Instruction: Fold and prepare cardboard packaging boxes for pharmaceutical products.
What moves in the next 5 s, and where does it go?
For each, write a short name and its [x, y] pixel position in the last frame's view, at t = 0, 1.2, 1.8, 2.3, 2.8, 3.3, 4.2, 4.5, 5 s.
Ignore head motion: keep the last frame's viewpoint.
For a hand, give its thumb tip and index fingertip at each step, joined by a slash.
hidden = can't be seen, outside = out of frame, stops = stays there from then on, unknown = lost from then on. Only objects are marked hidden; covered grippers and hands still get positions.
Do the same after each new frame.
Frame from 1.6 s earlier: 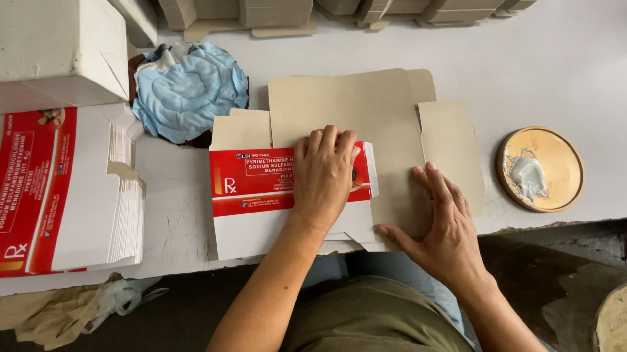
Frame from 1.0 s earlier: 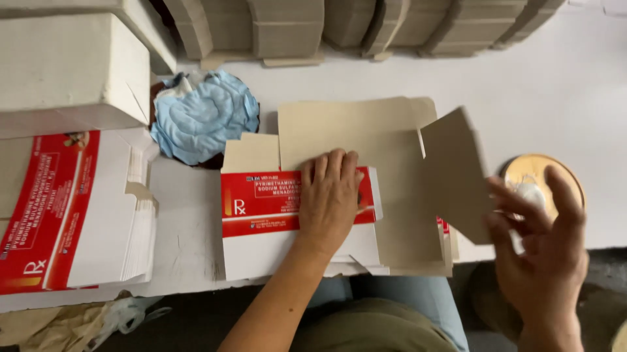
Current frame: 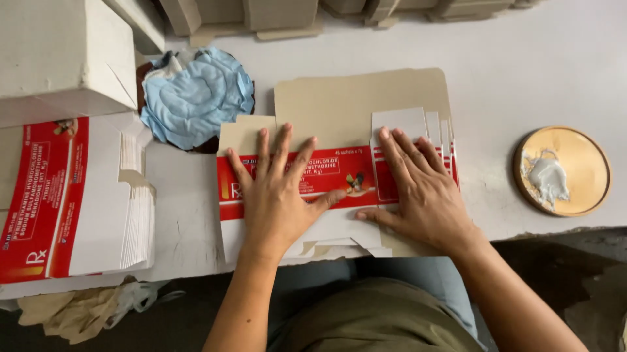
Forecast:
red and white flat medicine carton: [335, 166] [338, 169] [325, 177] hidden hidden hidden hidden hidden hidden
red and white flat medicine carton: hidden outside outside [367, 160] [343, 165] [346, 161] [341, 169] [344, 170] [347, 169]
left hand: [348, 200]/[312, 142] [379, 196]/[370, 157] [383, 195]/[369, 145] [375, 187]/[355, 157] [190, 155]/[184, 123] [287, 176]/[266, 137] [359, 143]/[352, 130] [372, 155]/[352, 141] [374, 157]/[358, 137]
right hand: [356, 218]/[388, 131] [395, 186]/[403, 129] outside [375, 211]/[374, 143] [363, 202]/[377, 142] [363, 217]/[380, 142] [373, 212]/[405, 135] [517, 205]/[564, 177] [516, 208]/[536, 186]

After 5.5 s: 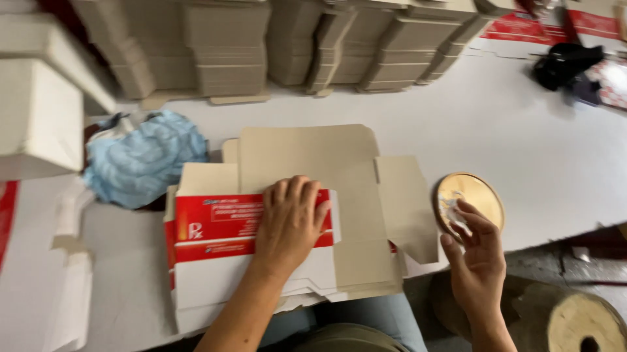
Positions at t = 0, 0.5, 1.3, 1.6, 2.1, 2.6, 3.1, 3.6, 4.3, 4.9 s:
red and white flat medicine carton: [304, 215] [298, 215] [300, 215] [299, 216] [294, 219] [286, 220] [290, 212] [292, 213] [285, 223] [284, 217]
left hand: [331, 203]/[315, 187] [325, 202]/[315, 188] [323, 200]/[316, 189] [322, 200]/[314, 190] [319, 203]/[312, 183] [292, 208]/[283, 193] [294, 231]/[256, 196] [296, 233]/[254, 192] [330, 226]/[319, 189] [340, 232]/[319, 184]
right hand: [440, 236]/[453, 213] [339, 222]/[331, 194] [341, 275]/[337, 243] [341, 280]/[338, 247] [423, 247]/[436, 200] [345, 219]/[334, 184] [316, 254]/[339, 174] [316, 254]/[340, 174] [323, 250]/[340, 181] [343, 27]/outside

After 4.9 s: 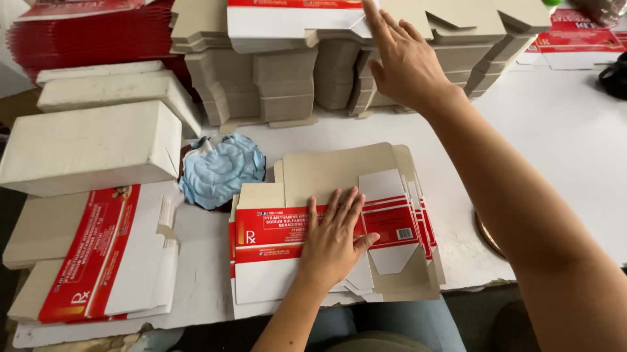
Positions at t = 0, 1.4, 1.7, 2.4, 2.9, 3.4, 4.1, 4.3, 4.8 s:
red and white flat medicine carton: [358, 15] [345, 226] stops
left hand: [378, 237]/[359, 194] [286, 224]/[277, 201] [304, 232]/[285, 213] [326, 250]/[295, 211] [354, 211]/[350, 197] [357, 211]/[349, 207] [360, 209]/[353, 206] stops
right hand: [374, 59]/outside [370, 249]/[369, 198] [371, 247]/[373, 199] [368, 267]/[379, 190] [398, 251]/[415, 195] [496, 250]/[511, 229] [494, 245]/[513, 222] [418, 243]/[420, 212] [370, 236]/[367, 207]

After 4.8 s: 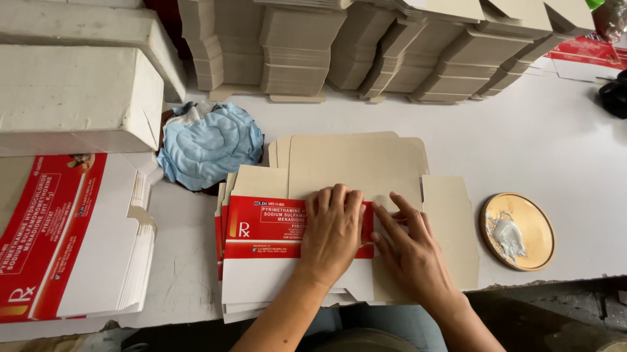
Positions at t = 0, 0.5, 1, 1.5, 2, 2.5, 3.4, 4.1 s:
left hand: [366, 207]/[358, 199] [365, 209]/[357, 201] [364, 207]/[357, 201] [365, 208]/[356, 200] [364, 207]/[356, 202] [363, 207]/[355, 202] [357, 209]/[354, 189] [329, 231]/[301, 199]
right hand: [375, 236]/[376, 205] [379, 286]/[380, 252] [378, 269]/[382, 232] [373, 269]/[377, 233] [376, 292]/[380, 257] [372, 292]/[378, 252] [384, 242]/[389, 201] [358, 266]/[392, 193]

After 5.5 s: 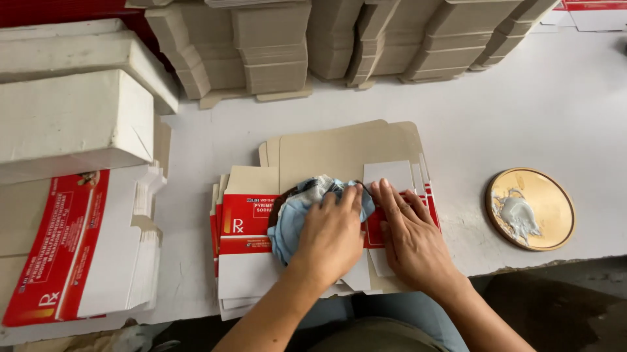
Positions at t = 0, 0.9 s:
light blue cloth pad: [315, 217] [317, 258]
left hand: [356, 229]/[355, 193] [319, 263]/[345, 237]

